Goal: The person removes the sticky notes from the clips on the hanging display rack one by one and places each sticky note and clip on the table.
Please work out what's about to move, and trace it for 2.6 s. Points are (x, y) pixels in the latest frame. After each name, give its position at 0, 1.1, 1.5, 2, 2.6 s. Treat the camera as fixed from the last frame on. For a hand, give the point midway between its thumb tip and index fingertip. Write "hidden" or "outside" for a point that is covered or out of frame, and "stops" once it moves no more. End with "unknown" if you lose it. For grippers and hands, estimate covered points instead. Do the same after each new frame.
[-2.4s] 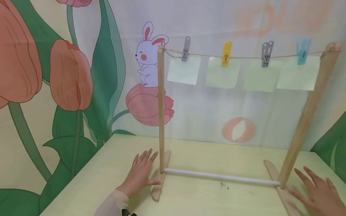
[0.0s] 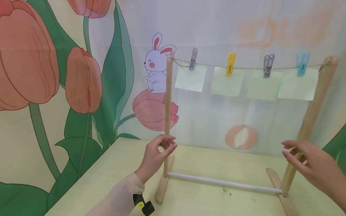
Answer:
left hand: (176, 140) (183, 120) (183, 112) (184, 101) (188, 96)
right hand: (273, 145) (239, 114) (228, 96) (213, 73) (200, 55)

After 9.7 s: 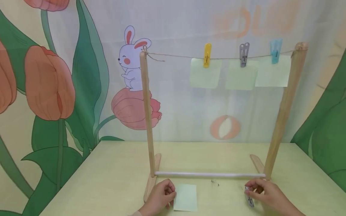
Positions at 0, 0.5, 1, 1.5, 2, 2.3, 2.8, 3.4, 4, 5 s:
gray plastic clip: (249, 197) (253, 198) (252, 195) (251, 196) (251, 196) (251, 196) (251, 197) (252, 197) (255, 204) (255, 204)
left hand: (176, 186) (174, 186) (173, 186) (173, 185) (173, 185) (173, 185) (172, 184) (173, 184) (175, 181) (176, 156)
right hand: (239, 183) (241, 185) (240, 186) (239, 190) (238, 191) (239, 191) (239, 191) (239, 189) (242, 178) (243, 141)

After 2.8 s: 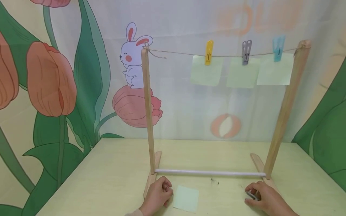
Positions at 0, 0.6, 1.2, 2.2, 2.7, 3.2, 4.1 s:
gray plastic clip: (251, 196) (252, 196) (255, 202) stops
left hand: (172, 182) (173, 182) (175, 179) (176, 154) (182, 138) (188, 123) unknown
right hand: (239, 189) (239, 188) (242, 177) (244, 140) (241, 116) (237, 88) unknown

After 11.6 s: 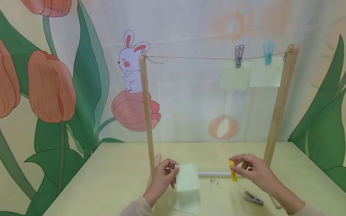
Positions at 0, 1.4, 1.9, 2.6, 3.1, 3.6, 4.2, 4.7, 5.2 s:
pale green sticky note: (187, 177) (183, 196) stops
yellow plastic clip: (234, 171) (239, 197) (239, 197) stops
left hand: (179, 163) (176, 180) (176, 182) (175, 179) (177, 172) (180, 163) (185, 152) (188, 142) (191, 132)
right hand: (226, 160) (227, 188) (228, 191) (229, 187) (231, 174) (231, 163) (236, 148) (239, 133) (242, 121)

